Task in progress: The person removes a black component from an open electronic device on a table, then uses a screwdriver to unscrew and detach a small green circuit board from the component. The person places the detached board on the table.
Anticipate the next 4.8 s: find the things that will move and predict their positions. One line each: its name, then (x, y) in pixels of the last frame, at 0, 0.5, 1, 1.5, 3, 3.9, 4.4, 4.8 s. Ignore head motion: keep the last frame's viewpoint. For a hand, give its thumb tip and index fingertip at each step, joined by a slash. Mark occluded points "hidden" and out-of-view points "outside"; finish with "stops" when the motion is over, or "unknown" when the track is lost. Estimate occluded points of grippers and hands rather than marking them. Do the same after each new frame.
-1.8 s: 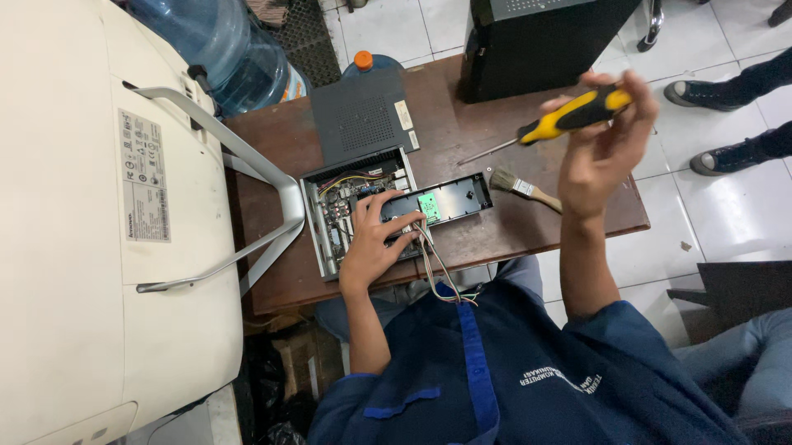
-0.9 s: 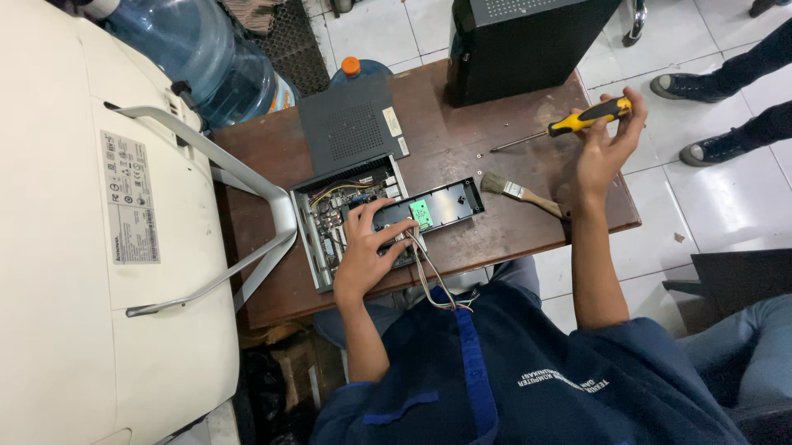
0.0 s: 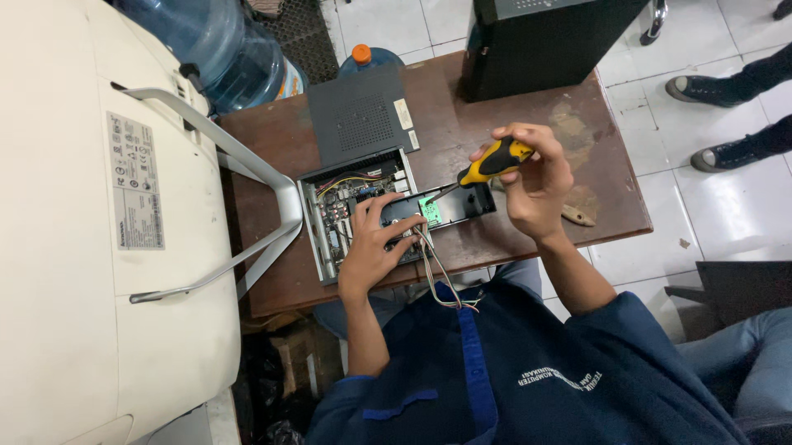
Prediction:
yellow and black screwdriver: (483, 168) (466, 173) (436, 164) (438, 168) (436, 167) (430, 169) stops
right hand: (510, 173)/(522, 134) (489, 174)/(493, 140) (428, 163)/(427, 130) (439, 167)/(433, 137) (434, 161)/(425, 136) (434, 162)/(416, 139) (425, 171)/(409, 145) (439, 164)/(412, 144)

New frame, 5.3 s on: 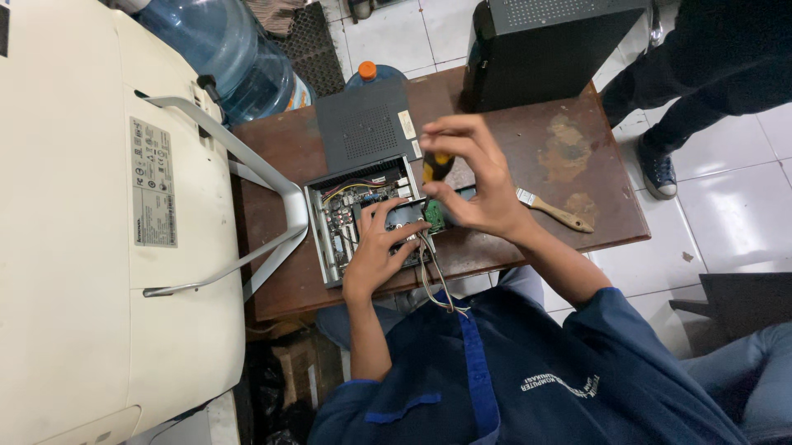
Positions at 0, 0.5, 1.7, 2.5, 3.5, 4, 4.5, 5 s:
yellow and black screwdriver: (436, 167) (430, 169) (429, 170) (435, 170) (451, 166) (445, 176) (434, 181) (436, 185)
right hand: (422, 185)/(421, 140) (416, 184)/(418, 148) (417, 188)/(420, 148) (420, 189)/(429, 140) (459, 170)/(462, 128) (443, 182)/(444, 146) (435, 180)/(420, 166) (425, 201)/(422, 173)

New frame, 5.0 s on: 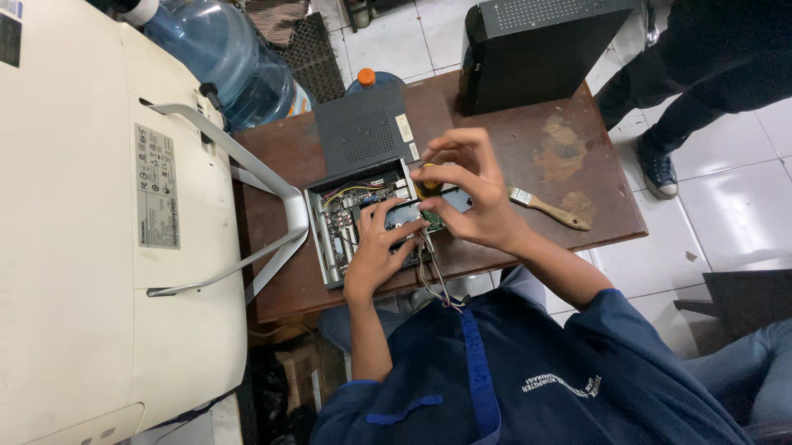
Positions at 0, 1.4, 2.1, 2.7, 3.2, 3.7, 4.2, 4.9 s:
yellow and black screwdriver: (429, 182) (442, 175) (483, 169) (453, 192) (455, 192) (461, 188) (522, 161) (536, 145)
small green circuit board with wires: (433, 218) (431, 213) (431, 214) (435, 216) (434, 214) (436, 210) (485, 170) (517, 160)
left hand: (416, 239)/(427, 225) (418, 239)/(428, 224) (417, 237)/(427, 223) (419, 237)/(421, 207) (420, 239)/(418, 199) (421, 237)/(419, 201) stops
right hand: (419, 198)/(415, 171) (457, 171)/(443, 147) (504, 168)/(494, 133) (439, 208)/(430, 177) (439, 210)/(429, 179) (441, 202)/(437, 177) (496, 167)/(494, 141) (521, 150)/(524, 131)

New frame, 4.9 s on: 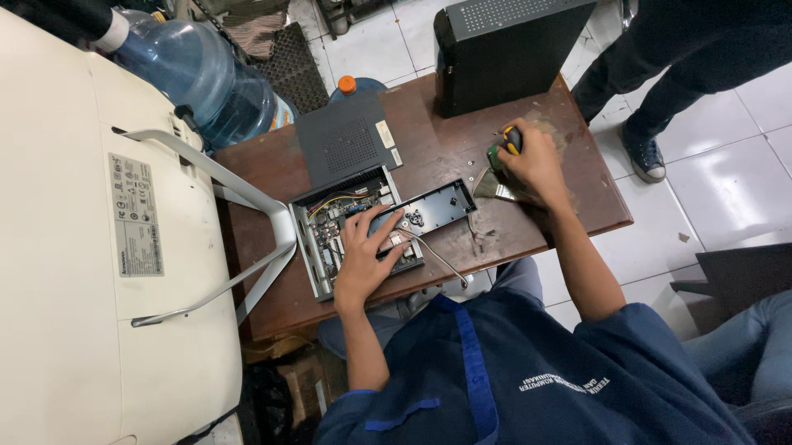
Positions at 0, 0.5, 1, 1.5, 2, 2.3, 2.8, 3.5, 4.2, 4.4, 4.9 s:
yellow and black screwdriver: (514, 142) (507, 144) (498, 152) stops
small green circuit board with wires: (496, 158) (494, 159) (488, 165) (485, 164) (488, 165) (485, 166) stops
right hand: (499, 148)/(501, 129) (495, 153)/(495, 131) (491, 163)/(488, 144) (487, 159)/(484, 143) (490, 160)/(485, 153) (486, 160)/(483, 152) (484, 161)/(483, 154) (486, 160)/(484, 153) (492, 164)/(485, 155) (490, 167)/(484, 154) (489, 173)/(485, 152)

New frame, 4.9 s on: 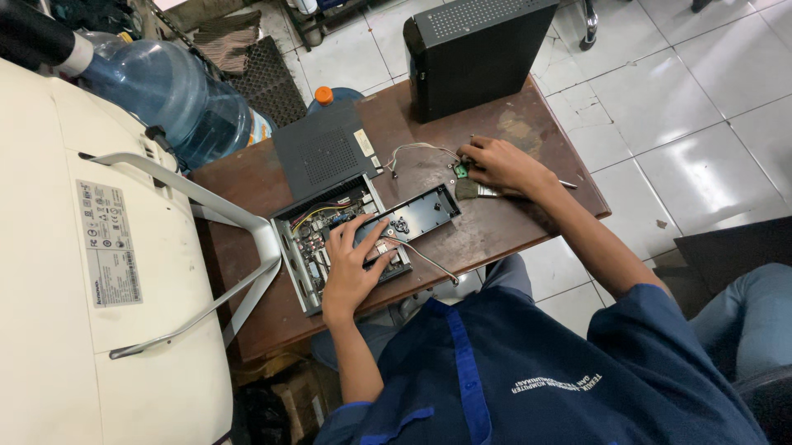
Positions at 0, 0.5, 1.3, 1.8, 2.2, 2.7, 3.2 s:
yellow and black screwdriver: (479, 151) (491, 139) (513, 119) (495, 131) (505, 140) (491, 129) (491, 129)
right hand: (471, 175)/(465, 155) (472, 172)/(466, 155) (498, 123)/(497, 94) (480, 139)/(480, 116) (490, 133)/(488, 108) (481, 169)/(472, 157) (473, 162)/(473, 157)

